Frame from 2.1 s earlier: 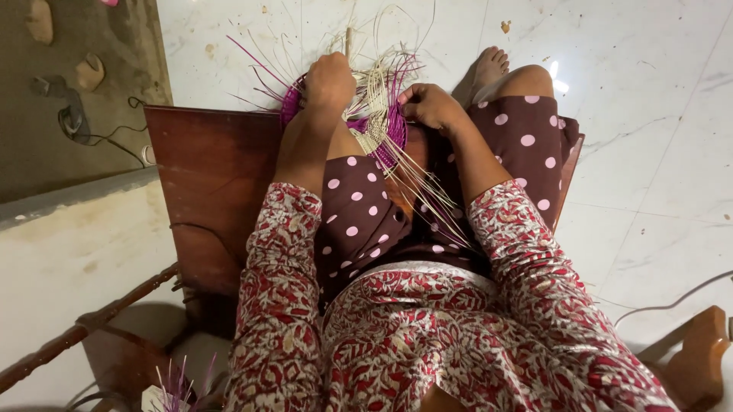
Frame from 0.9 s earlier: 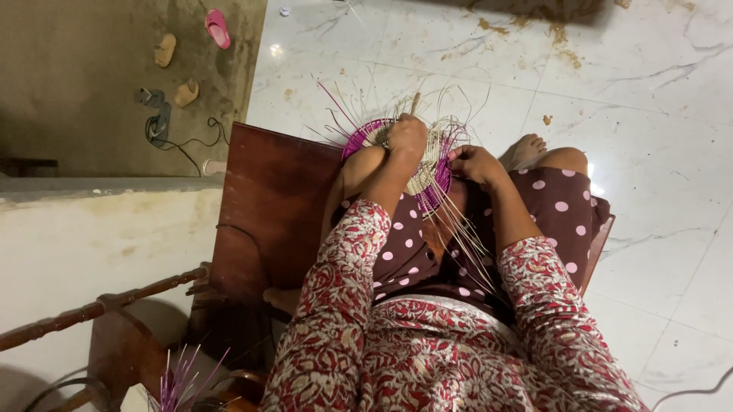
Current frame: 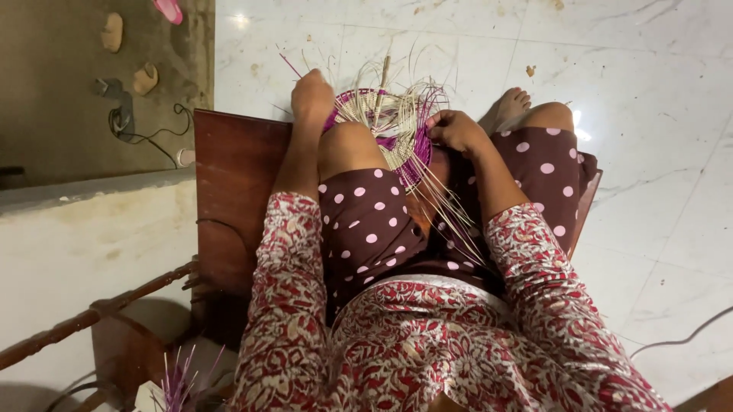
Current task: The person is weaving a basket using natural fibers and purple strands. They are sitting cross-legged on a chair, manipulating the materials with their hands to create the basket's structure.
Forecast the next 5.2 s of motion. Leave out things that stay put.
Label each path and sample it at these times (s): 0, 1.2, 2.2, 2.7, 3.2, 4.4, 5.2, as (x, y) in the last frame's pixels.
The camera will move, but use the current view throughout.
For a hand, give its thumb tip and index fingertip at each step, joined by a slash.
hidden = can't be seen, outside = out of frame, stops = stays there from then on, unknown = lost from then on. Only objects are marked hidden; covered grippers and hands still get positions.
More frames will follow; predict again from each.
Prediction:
thin purple weaving strand: hidden hidden hidden (434, 114) (444, 77) hidden hidden
left hand: (315, 87)/(325, 89) outside/(406, 12) (412, 124)/(413, 125) (430, 107)/(432, 115) (448, 46)/(447, 53) (421, 115)/(415, 126) (414, 129)/(414, 136)
right hand: (428, 134)/(428, 127) (429, 135)/(429, 128) (434, 139)/(435, 147) (439, 113)/(434, 125) (425, 119)/(429, 125) (428, 123)/(427, 130) (428, 133)/(426, 131)

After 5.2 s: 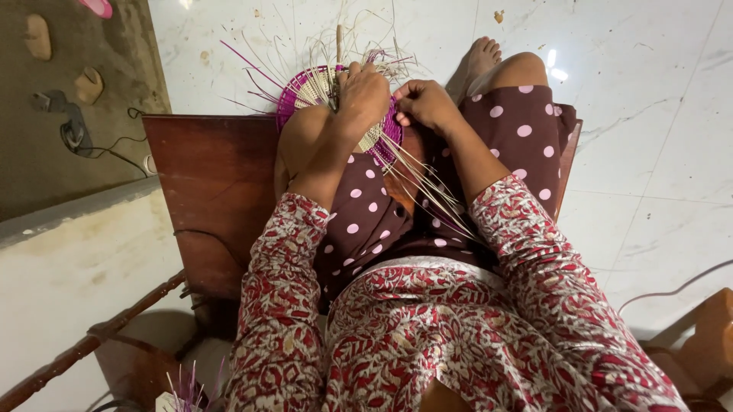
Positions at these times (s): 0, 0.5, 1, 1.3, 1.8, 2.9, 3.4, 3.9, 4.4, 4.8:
thin purple weaving strand: hidden hidden hidden hidden hidden (401, 80) (414, 62) hidden hidden hidden
left hand: (381, 102)/(382, 110) (386, 95)/(384, 95) (397, 84)/(397, 87) (442, 43)/(442, 39) (428, 103)/(424, 80) (415, 55)/(415, 61) (390, 93)/(396, 99) (407, 83)/(391, 94) (397, 84)/(393, 97) (386, 87)/(382, 101)
right hand: (396, 104)/(394, 102) (398, 108)/(392, 103) (387, 102)/(392, 96) (398, 87)/(398, 98) (402, 86)/(399, 98) (394, 98)/(398, 96) (394, 93)/(396, 104) (391, 100)/(397, 88) (396, 93)/(400, 103) (393, 97)/(393, 107)

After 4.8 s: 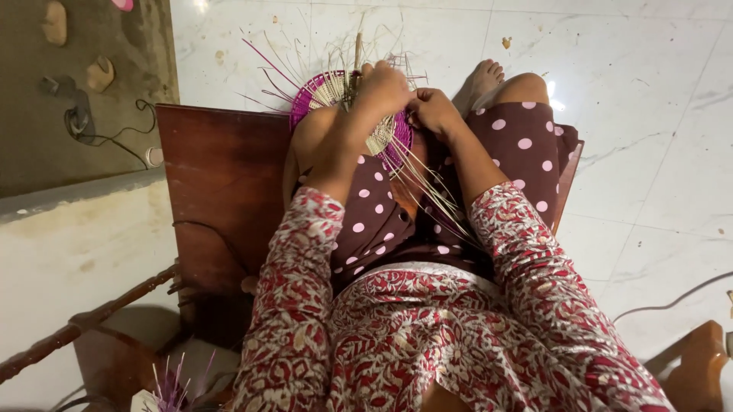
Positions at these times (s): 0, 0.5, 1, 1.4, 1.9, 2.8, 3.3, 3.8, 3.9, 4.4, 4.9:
left hand: (403, 89)/(398, 101) (322, 17)/outside (382, 93)/(389, 105) (363, 114)/(364, 117) (364, 114)/(366, 116) (367, 103)/(365, 100) (372, 110)/(374, 101) (358, 117)/(362, 125) (359, 117)/(365, 127) (368, 110)/(371, 116) (373, 108)/(374, 114)
right hand: (408, 101)/(407, 110) (395, 107)/(407, 107) (402, 106)/(403, 99) (407, 99)/(407, 98) (394, 106)/(398, 98) (387, 98)/(394, 99) (387, 102)/(397, 96) (411, 92)/(411, 99) (410, 94)/(410, 101) (411, 97)/(409, 101) (411, 107)/(410, 106)

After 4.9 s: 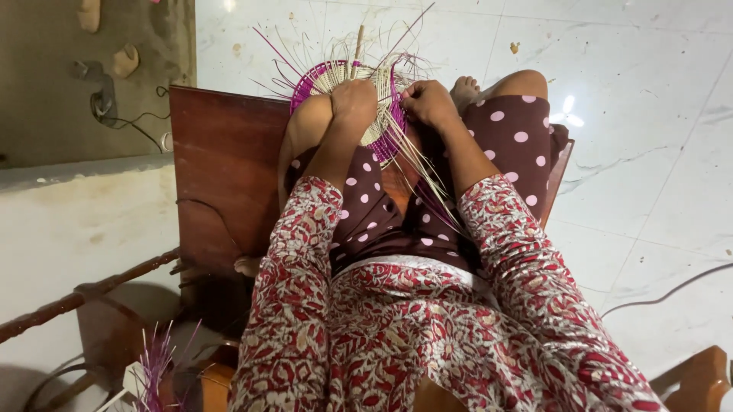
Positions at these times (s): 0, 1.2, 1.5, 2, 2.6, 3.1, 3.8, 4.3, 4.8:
purple and cream woven basket: (349, 110) (351, 111) (353, 108) (349, 105) (346, 101) (351, 101) (348, 99) (339, 93) (352, 101)
left hand: (365, 101)/(366, 106) (275, 121)/(268, 125) (272, 147)/(271, 144) (289, 138)/(289, 136) (284, 134)/(289, 127) (287, 124)/(289, 134) (284, 141)/(285, 141) (272, 139)/(282, 138) (272, 132)/(278, 136)
right hand: (401, 102)/(401, 100) (403, 106)/(403, 102) (406, 106)/(405, 101) (405, 107)/(405, 101) (396, 105)/(399, 99) (402, 107)/(405, 100) (408, 62)/(408, 80) outside (390, 101)/(400, 95)

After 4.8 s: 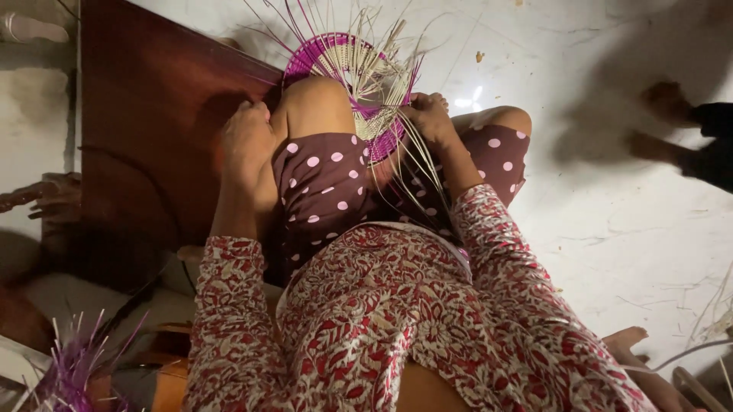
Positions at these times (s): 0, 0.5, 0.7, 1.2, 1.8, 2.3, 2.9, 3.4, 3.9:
purple and cream woven basket: (347, 93) (348, 94) (352, 99) (355, 104) (350, 104) stops
left hand: (264, 121)/(268, 125) (268, 122)/(268, 127) (272, 130)/(273, 133) (272, 133)/(273, 133) (355, 125)/(351, 120) (385, 110)/(380, 119) (391, 91)/(384, 99) (391, 122)/(382, 122) (385, 123)/(384, 126)
right hand: (392, 110)/(399, 103) (404, 113)/(406, 105) (408, 119)/(410, 111) (412, 127)/(411, 114) (408, 127)/(406, 117) (406, 129)/(406, 120) (410, 108)/(408, 110) (387, 109)/(386, 118) (397, 136)/(403, 141)

